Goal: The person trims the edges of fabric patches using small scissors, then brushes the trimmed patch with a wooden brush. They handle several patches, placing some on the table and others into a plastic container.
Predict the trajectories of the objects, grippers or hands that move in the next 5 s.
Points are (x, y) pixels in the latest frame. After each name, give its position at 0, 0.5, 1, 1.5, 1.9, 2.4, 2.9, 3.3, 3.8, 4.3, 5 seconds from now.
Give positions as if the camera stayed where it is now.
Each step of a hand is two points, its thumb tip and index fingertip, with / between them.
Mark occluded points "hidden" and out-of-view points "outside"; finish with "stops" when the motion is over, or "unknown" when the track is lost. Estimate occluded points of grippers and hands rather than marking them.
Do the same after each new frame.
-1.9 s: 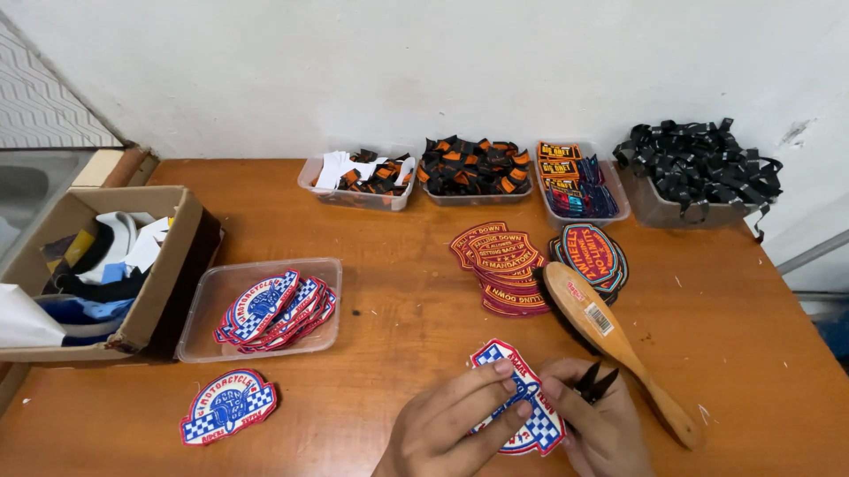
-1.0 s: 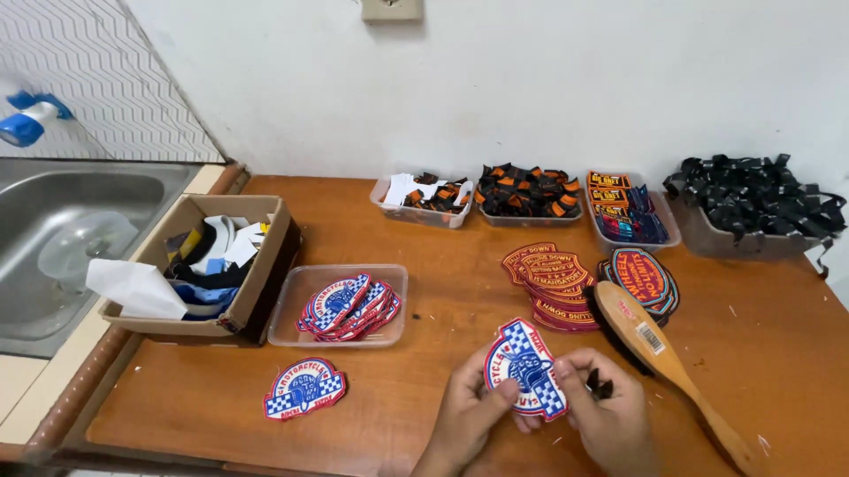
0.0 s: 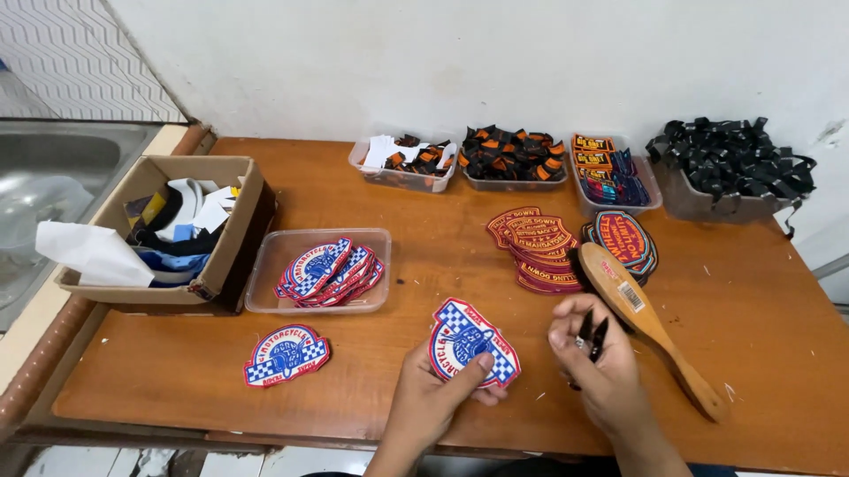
red, white and blue motorcycle patch: (471, 346) (452, 353) (455, 371) (459, 380) (460, 379) (464, 379) (466, 381) (469, 382) (472, 381) (480, 382) (483, 382)
small black thread scissors: (588, 347) (531, 406) (530, 416) (530, 417) (533, 420) (538, 422) (540, 423) (543, 423) (545, 426) stops
left hand: (492, 358)/(491, 357) (473, 351)/(484, 356) (500, 380)/(494, 388) (507, 387)/(508, 399) (511, 388)/(507, 397) (513, 391)/(513, 405) (518, 395)/(518, 410) (521, 398)/(517, 410) (520, 401)/(516, 412) (528, 396)/(527, 405) (531, 396)/(523, 405)
right hand: (555, 335)/(557, 314) (519, 363)/(513, 396) (530, 378)/(485, 394) (528, 384)/(508, 427) (530, 384)/(525, 430) (533, 382)/(532, 435) (537, 386)/(538, 437) (540, 386)/(539, 437) (538, 385)/(539, 438) (549, 382)/(540, 436) (548, 386)/(546, 435)

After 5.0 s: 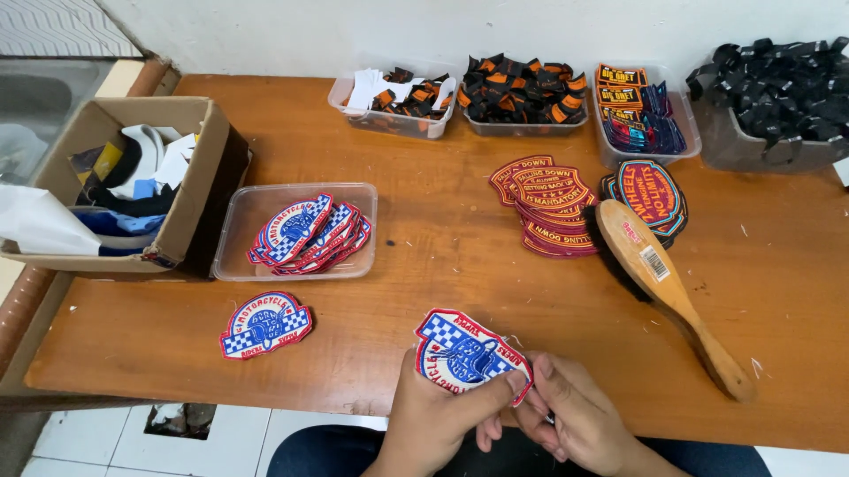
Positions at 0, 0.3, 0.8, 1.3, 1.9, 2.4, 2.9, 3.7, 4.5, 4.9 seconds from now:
left hand: (524, 374)/(514, 383) (524, 375)/(515, 384) (525, 378)/(508, 394) (523, 379)/(500, 394) (520, 381)/(500, 402) (521, 381)/(498, 399) (524, 382)/(499, 399) (521, 383)/(499, 403) (523, 382)/(502, 402) (524, 383)/(513, 394)

